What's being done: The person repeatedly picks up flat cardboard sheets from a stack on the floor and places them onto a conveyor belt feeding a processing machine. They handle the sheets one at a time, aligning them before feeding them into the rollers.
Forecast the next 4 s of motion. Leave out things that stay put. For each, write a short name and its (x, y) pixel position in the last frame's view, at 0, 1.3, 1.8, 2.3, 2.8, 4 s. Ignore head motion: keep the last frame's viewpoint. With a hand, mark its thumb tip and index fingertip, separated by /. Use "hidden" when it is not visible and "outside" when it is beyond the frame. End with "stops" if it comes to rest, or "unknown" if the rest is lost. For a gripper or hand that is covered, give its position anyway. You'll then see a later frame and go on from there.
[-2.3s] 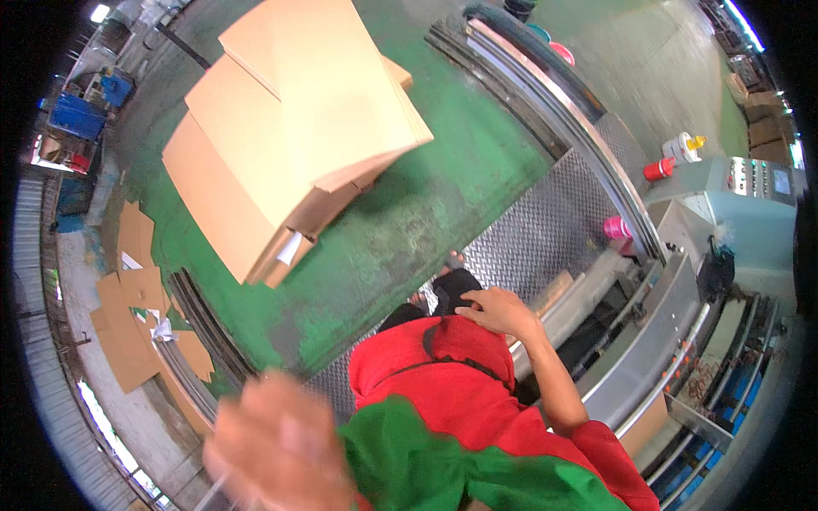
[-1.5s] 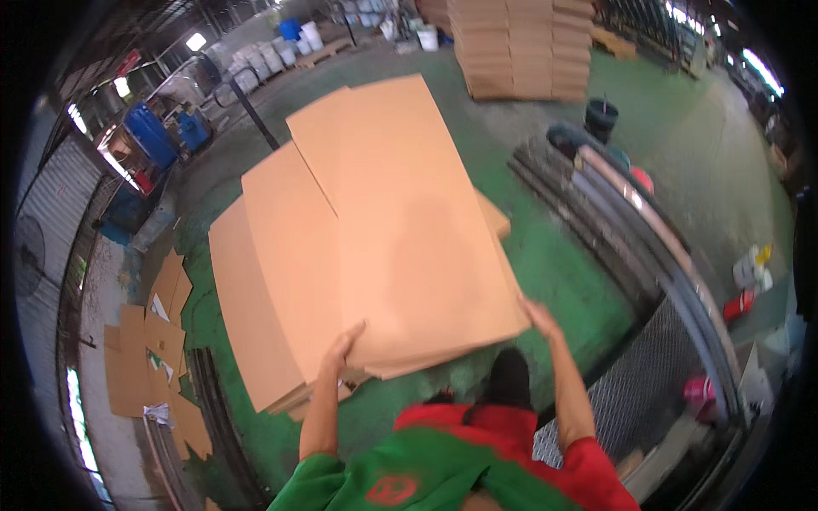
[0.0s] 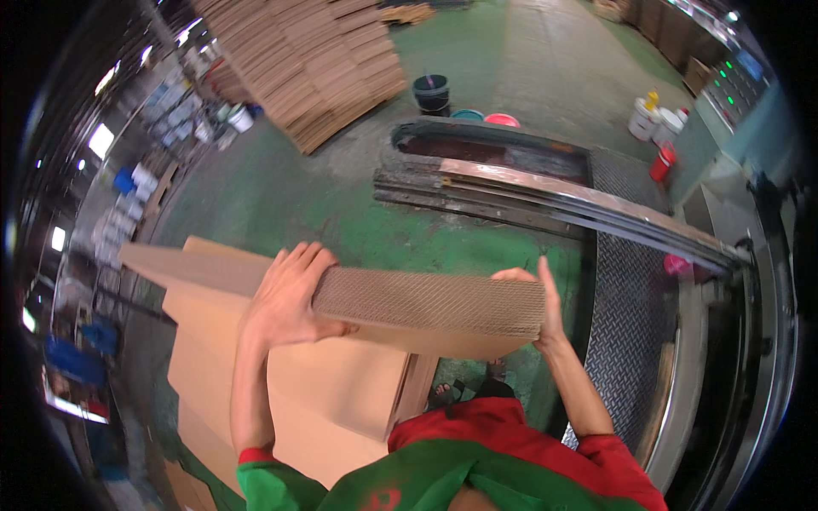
bundle of brown cardboard sheets: (351, 307) (363, 297) (318, 297) (296, 320) (441, 395) hidden
left hand: (344, 326)/(331, 269) (343, 329)/(333, 268) (189, 309)/(180, 252) (268, 298)/(274, 292) (282, 303)/(287, 293) (683, 476)/(683, 480)
right hand: (548, 256)/(496, 277) (532, 269)/(481, 265) (513, 365)/(491, 314) (486, 435)/(484, 337) (648, 481)/(632, 402) unknown

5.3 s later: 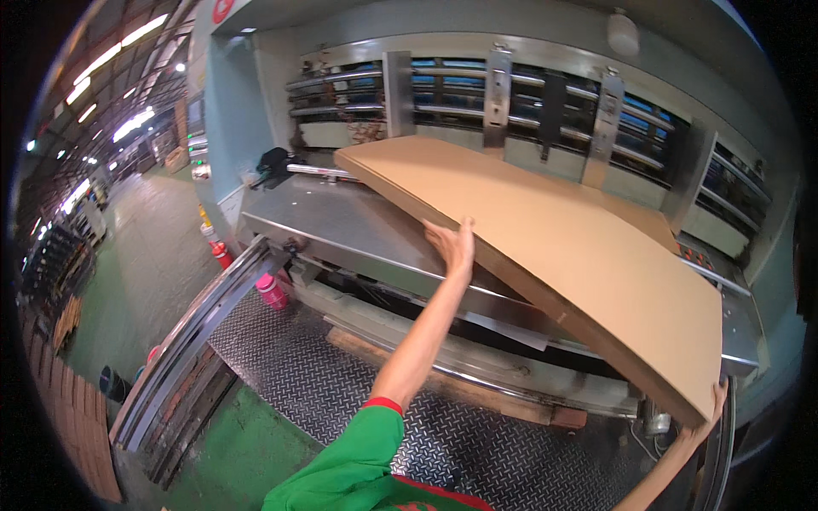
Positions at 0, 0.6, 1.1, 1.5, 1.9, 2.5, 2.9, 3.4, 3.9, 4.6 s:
bundle of brown cardboard sheets: (543, 249) (585, 219) (596, 210) (590, 201) (580, 185) (554, 181) (537, 179) (523, 177) (520, 175) (533, 183)
left hand: (468, 219)/(422, 223) (482, 201)/(474, 193) (507, 215)/(509, 190) (528, 196)/(531, 175) (535, 188)/(545, 164) (538, 197)/(554, 179) (517, 198)/(534, 175) (505, 195)/(518, 169) (506, 194)/(517, 166) (503, 206)/(518, 183)
right hand: (718, 388)/(721, 372) (716, 327)/(716, 323) (718, 284)/(721, 298) (706, 279)/(706, 290) (648, 239)/(663, 222) (611, 218)/(604, 193) (613, 217)/(612, 196) (621, 219)/(616, 196) (617, 219)/(618, 196) (605, 230)/(604, 202)

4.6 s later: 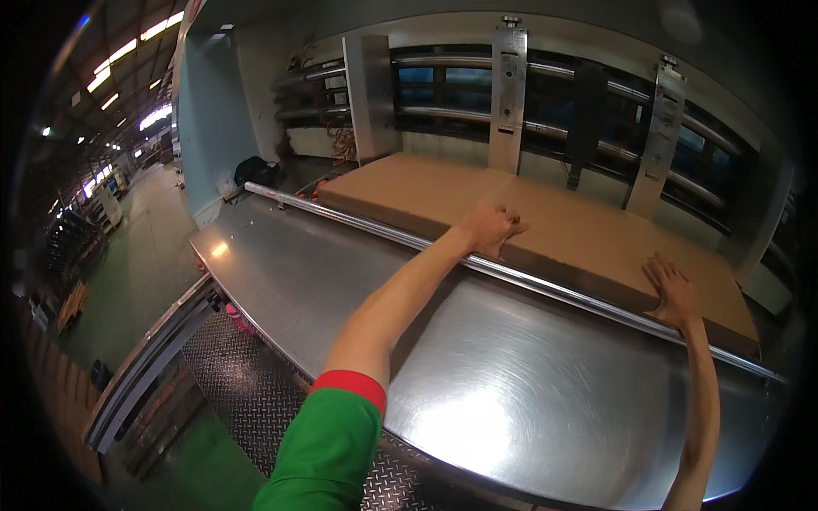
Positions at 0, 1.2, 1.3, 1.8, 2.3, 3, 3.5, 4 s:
bundle of brown cardboard sheets: (550, 227) (588, 251) (590, 254) (567, 238) (528, 232) (528, 232) hidden hidden
left hand: (500, 259)/(526, 224) (472, 262)/(517, 234) (474, 261)/(518, 234) (493, 267)/(525, 238) (513, 184)/(499, 165) unknown
right hand: (648, 307)/(653, 264) (640, 311)/(630, 273) (641, 315)/(631, 275) (599, 323)/(623, 301) (607, 319)/(629, 296) (577, 312)/(601, 287) outside outside

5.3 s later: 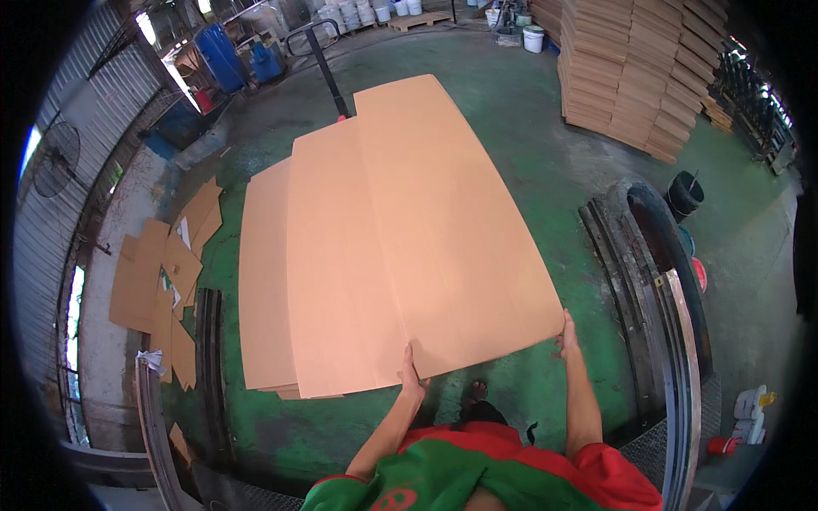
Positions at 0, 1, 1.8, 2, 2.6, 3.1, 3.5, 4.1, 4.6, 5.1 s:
bundle of brown cardboard sheets: (447, 224) (378, 279) (417, 285) (428, 286) (466, 273) (471, 258) (479, 260) (527, 286) (532, 296) (545, 311)
left hand: (407, 345)/(418, 349) (273, 367)/(272, 357) (380, 365)/(345, 386) (393, 366)/(361, 390) (426, 338)/(485, 295) (437, 313)/(502, 268) (448, 312)/(514, 268) (492, 364)/(564, 313) (526, 438)/(591, 390) (531, 473)/(584, 435)
right hand: (565, 308)/(557, 323) (454, 383)/(439, 383) (482, 382)/(487, 388) (473, 401)/(487, 381) (421, 424)/(515, 425) (436, 413)/(510, 421) (451, 410)/(520, 417) (504, 452)/(571, 453) outside (584, 506)/(578, 505)

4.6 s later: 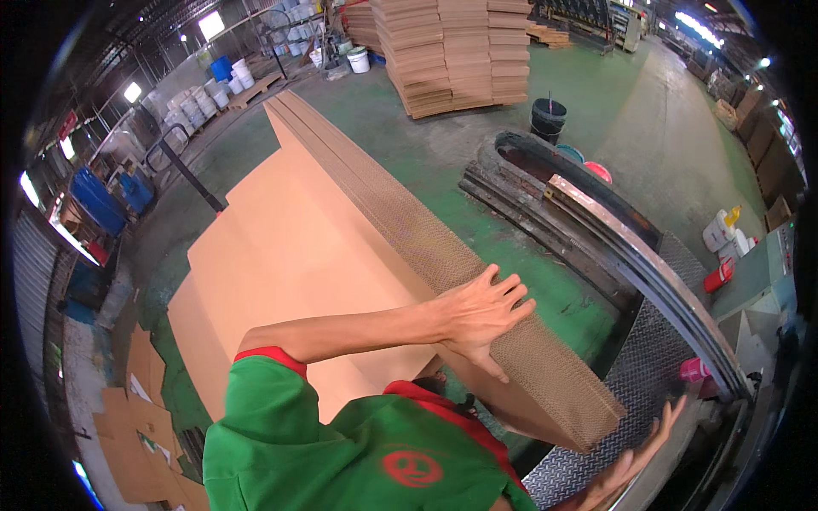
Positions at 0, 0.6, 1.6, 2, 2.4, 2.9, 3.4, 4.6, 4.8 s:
bundle of brown cardboard sheets: (422, 262) (429, 265) (517, 333) (544, 385) (520, 359) (504, 351) (500, 344) (518, 346) (514, 343)
left hand: (498, 376)/(525, 302) (534, 405)/(554, 344) (467, 363)/(503, 297) (498, 384)/(527, 303) (484, 387)/(528, 317) (475, 396)/(528, 330) (485, 390)/(534, 326) (494, 394)/(541, 332) (493, 397)/(540, 332)
right hand: (621, 435)/(655, 396) (613, 401)/(608, 403) (627, 379)/(596, 358) (599, 352)/(557, 362) (603, 352)/(577, 337) (608, 392)/(587, 365) (623, 378)/(596, 356) (624, 384)/(610, 357) (619, 387)/(605, 357)

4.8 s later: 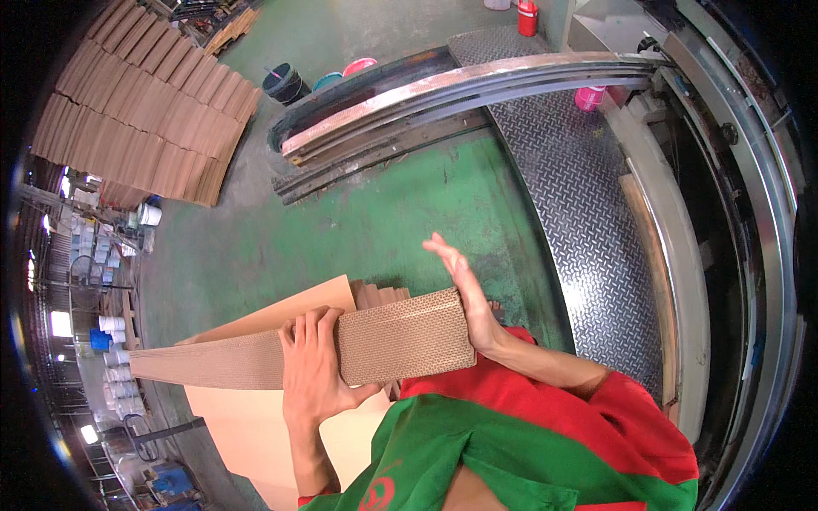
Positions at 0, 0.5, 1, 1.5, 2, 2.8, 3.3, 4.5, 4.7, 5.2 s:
bundle of brown cardboard sheets: (320, 350) (418, 327) (389, 342) (286, 355) (273, 340) (536, 407) (716, 396) (788, 331) hidden hidden
left hand: (376, 382)/(336, 311) (386, 382)/(333, 309) (372, 390)/(320, 318) (296, 373)/(242, 321) (262, 336)/(235, 305) (410, 307)/(420, 260) (652, 292)/(666, 277) (795, 299)/(786, 303) unknown
right hand: (470, 252)/(434, 238) (473, 354)/(434, 270) (420, 374)/(439, 284) (438, 360)/(445, 288) (372, 392)/(393, 275) (683, 479)/(699, 442) outside outside unknown

